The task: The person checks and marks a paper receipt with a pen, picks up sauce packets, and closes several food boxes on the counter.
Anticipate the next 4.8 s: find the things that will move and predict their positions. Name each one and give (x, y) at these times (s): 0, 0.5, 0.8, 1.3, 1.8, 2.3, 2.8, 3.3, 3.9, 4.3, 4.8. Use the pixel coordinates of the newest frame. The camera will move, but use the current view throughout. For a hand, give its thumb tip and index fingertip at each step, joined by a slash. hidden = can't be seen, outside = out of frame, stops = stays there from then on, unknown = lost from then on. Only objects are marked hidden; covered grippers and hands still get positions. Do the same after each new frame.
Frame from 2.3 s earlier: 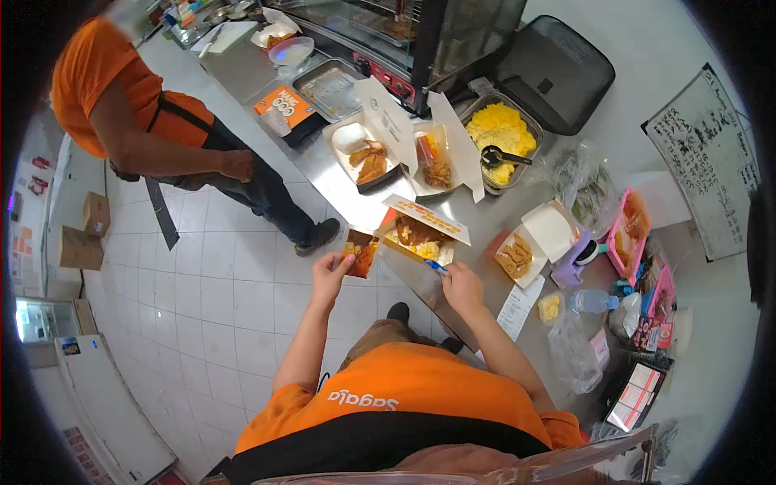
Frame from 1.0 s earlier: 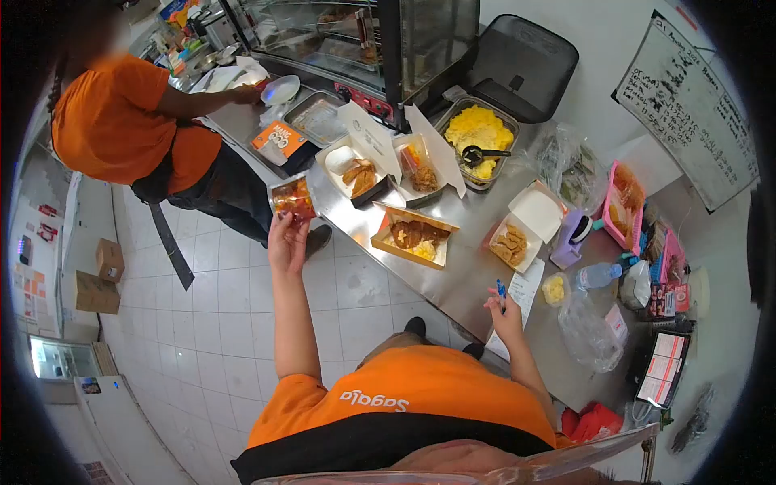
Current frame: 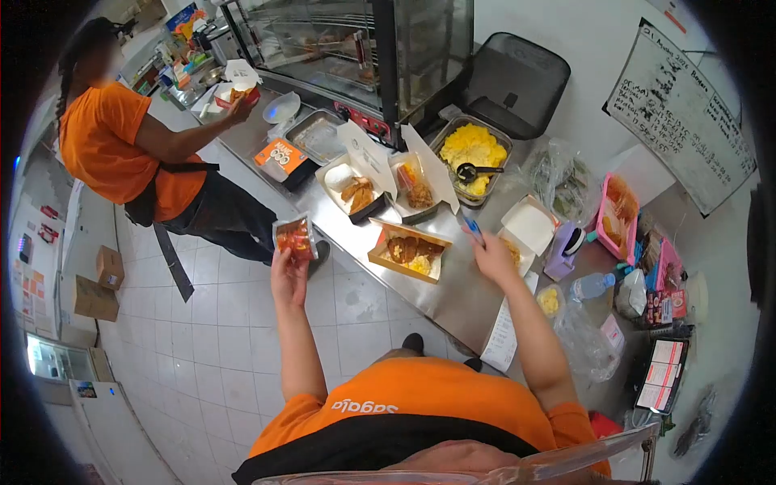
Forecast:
blue pen: (474, 229) (420, 181) (414, 183) (392, 187) (362, 222) (413, 199) (511, 302) (496, 279) (540, 313) (602, 225) (570, 198)
red-orange sauce packet: (293, 239) (268, 290) (265, 296) (319, 331) (278, 184) (365, 241) (461, 302) (425, 302) (441, 290) (439, 299) (439, 299)
beige fried chicken box with red logo: (239, 91) (239, 91) (239, 91) (326, 204) (320, 213) (373, 197) (484, 312) (455, 307) (457, 297) (450, 303) (450, 303)
left hand: (287, 249)/(287, 233) (261, 302)/(259, 289) (258, 309)/(257, 296) (294, 325)/(313, 304) (277, 171)/(285, 179) (335, 172)/(352, 185) (459, 293)/(465, 294) (415, 300)/(428, 295) (439, 298)/(430, 284) (402, 280)/(395, 273) (409, 280)/(412, 280)
right hand: (472, 244)/(470, 235) (433, 193)/(438, 199) (426, 191)/(429, 196) (380, 187)/(372, 193) (335, 227)/(348, 216) (398, 211)/(394, 204) (508, 314)/(499, 316) (495, 285)/(484, 286) (526, 311)/(526, 307) (596, 231)/(596, 231) (562, 216)/(572, 209)

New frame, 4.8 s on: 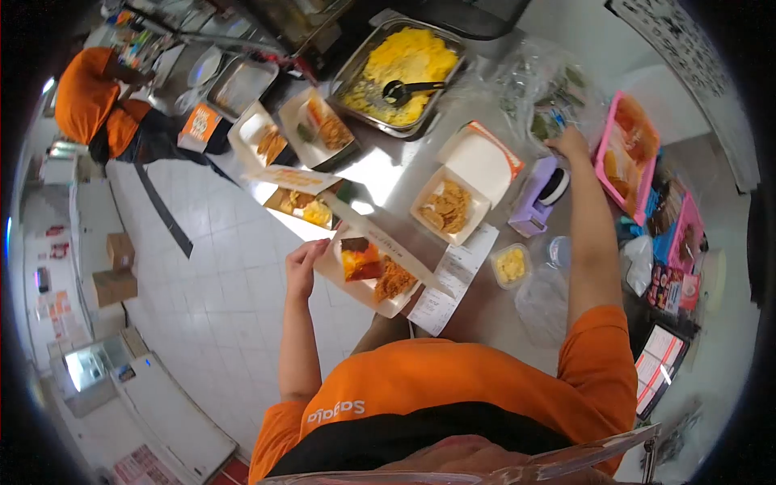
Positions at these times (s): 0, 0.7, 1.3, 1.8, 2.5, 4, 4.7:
blue pen: (559, 120) (368, 285) (494, 350) (482, 330) (468, 333) (469, 339) (467, 342)
green sauce packet: hidden (368, 329) (372, 253) stops
left hand: (317, 246)/(325, 243) (334, 231)/(335, 240) (396, 362)/(406, 355) (443, 357)/(454, 336) (439, 333)/(444, 315) stops
right hand: (546, 143)/(564, 134) (373, 319)/(380, 302) (501, 343)/(483, 329) (467, 311)/(471, 309) (459, 314)/(465, 312) (462, 320)/(467, 320) (462, 322)/(467, 323)

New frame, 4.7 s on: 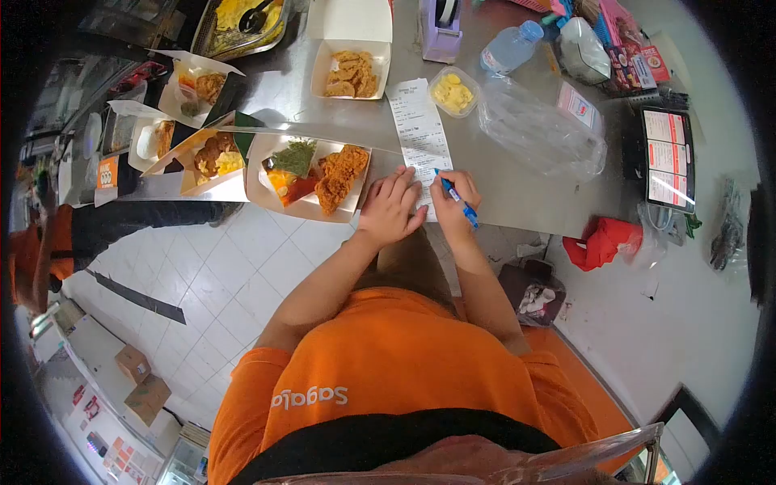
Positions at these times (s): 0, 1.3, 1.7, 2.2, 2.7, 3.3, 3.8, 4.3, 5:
blue pen: (457, 198) (474, 190) (454, 194) (467, 199) (504, 191) (626, 38) (595, 25) (573, 18) outside
brown sauce packet: hidden hidden hidden hidden hidden hidden (579, 23) (584, 9) outside
left hand: (423, 209)/(415, 182) (427, 202)/(411, 165) (428, 205)/(410, 165) (429, 206)/(410, 165) (430, 208)/(411, 165) (425, 188)/(414, 169) (452, 181)/(444, 180) (449, 204)/(441, 200) (430, 222)/(424, 210)
right hand: (438, 179)/(444, 175) (445, 177)/(450, 173) (435, 180)/(440, 176) (443, 186)/(448, 183) (497, 172)/(484, 176) (616, 29)/(617, 28) (585, 19)/(597, 19) (578, 23)/(579, 24) outside

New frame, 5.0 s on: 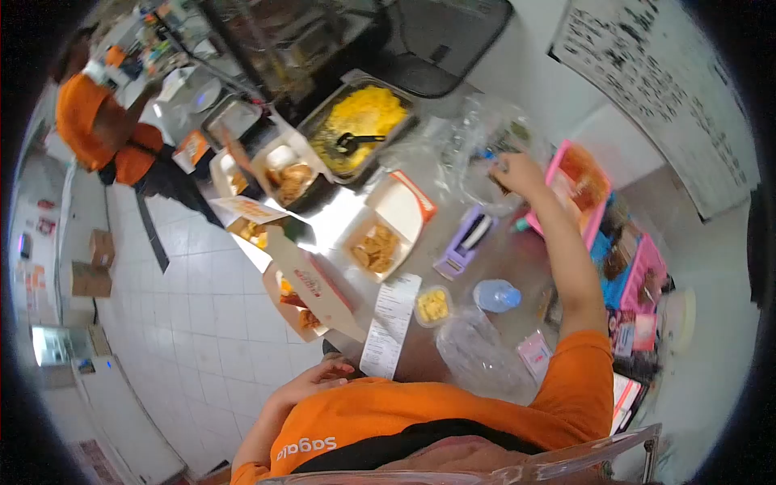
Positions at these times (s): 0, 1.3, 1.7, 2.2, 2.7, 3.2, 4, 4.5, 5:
blue pen: (491, 155) (498, 205) (402, 295) (286, 309) (256, 270) (327, 338) (395, 344) (406, 326) (410, 367)
paper receipt: (389, 325) (388, 323) (361, 339) (209, 357) (209, 357) (209, 357) (363, 343) (378, 346) (390, 332)
brown sauce packet: (500, 182) (494, 251) (398, 321) (311, 340) (272, 289) (240, 252) (236, 170) stops
green sauce packet: hidden (459, 222) (358, 298) (255, 319) (227, 278) (208, 246) hidden hidden hidden
left hand: (344, 382)/(351, 371) (400, 356)/(400, 325) (369, 362)/(383, 340) (240, 312)/(247, 297) (238, 286)/(251, 278) (214, 263)/(219, 245) (192, 203)/(183, 197) (373, 354)/(384, 325) (376, 344)/(385, 319)
right hand: (495, 170)/(502, 166) (466, 217)/(479, 219) (365, 300)/(371, 301) (265, 322)/(270, 312) (245, 288)/(245, 268) (320, 354)/(323, 356) (383, 359)/(398, 334) (397, 348)/(409, 332) (414, 357)/(401, 349)

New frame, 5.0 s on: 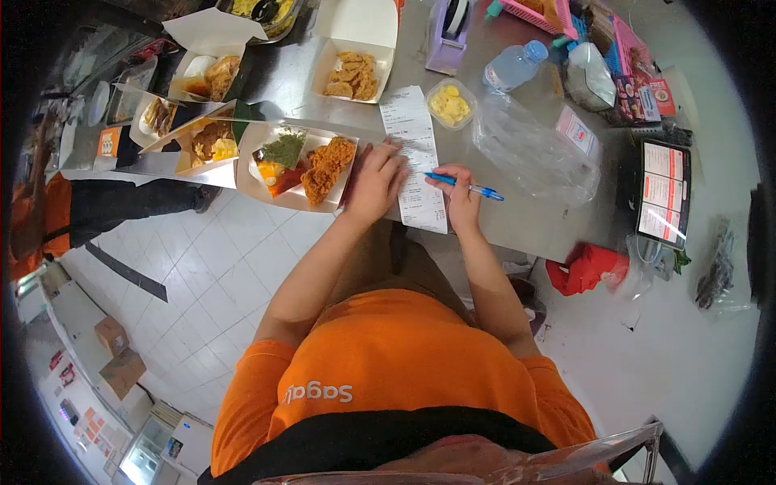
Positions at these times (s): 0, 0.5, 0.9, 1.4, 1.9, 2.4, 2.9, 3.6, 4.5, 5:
blue pen: (464, 186) (444, 213) (440, 218) (437, 221) (444, 225) (452, 227) (443, 230) (450, 227) (421, 193) (399, 167)
beige fried chicken box with red logo: (298, 166) (298, 166) (298, 166) (298, 166) (298, 166) (298, 166) (298, 166) (298, 166) (308, 164) (337, 169)
left hand: (408, 183)/(403, 146) (413, 210)/(406, 157) (413, 212)/(405, 157) (413, 213)/(404, 156) (413, 215)/(406, 156) (416, 217)/(406, 157) (414, 215)/(406, 157) (419, 224)/(405, 156) (235, 147)/(234, 139) (275, 191)/(270, 156)
right hand: (463, 169)/(440, 171) (419, 199)/(426, 195) (419, 200)/(425, 196) (420, 202)/(424, 198) (422, 205)/(426, 202) (429, 204)/(433, 202) (425, 205)/(429, 205) (425, 202)/(435, 210) (379, 147)/(358, 134) (368, 194)/(366, 157)

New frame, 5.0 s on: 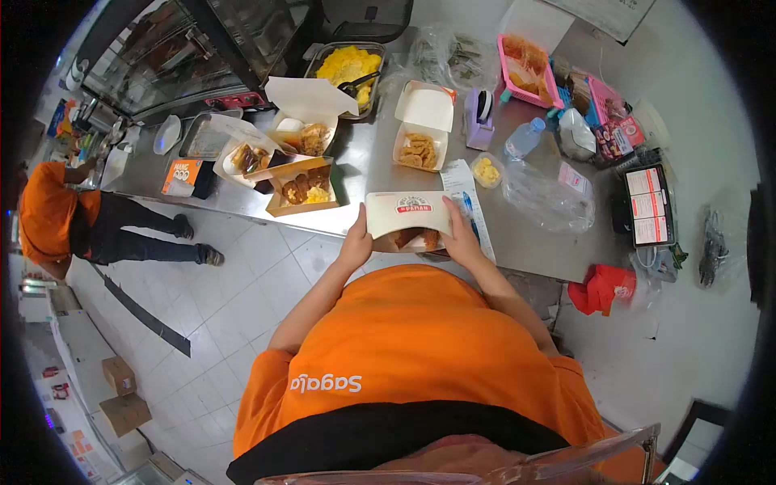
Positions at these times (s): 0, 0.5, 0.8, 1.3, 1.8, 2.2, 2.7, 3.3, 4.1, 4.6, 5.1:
left hand: (367, 230)/(364, 203) (369, 220)/(365, 191) (356, 218)/(369, 194) (369, 237)/(361, 208) (379, 232)/(363, 199) (366, 237)/(364, 213) (401, 261)/(366, 204) (398, 254)/(375, 200) (392, 257)/(395, 224) (397, 257)/(414, 228) (392, 253)/(403, 226)
right hand: (443, 229)/(442, 202) (442, 222)/(446, 189) (449, 221)/(450, 188) (447, 224)/(447, 190) (445, 220)/(449, 186) (444, 232)/(447, 190) (437, 253)/(446, 194) (439, 249)/(427, 204) (429, 244)/(411, 240) (427, 250)/(412, 241) (424, 249)/(411, 240)

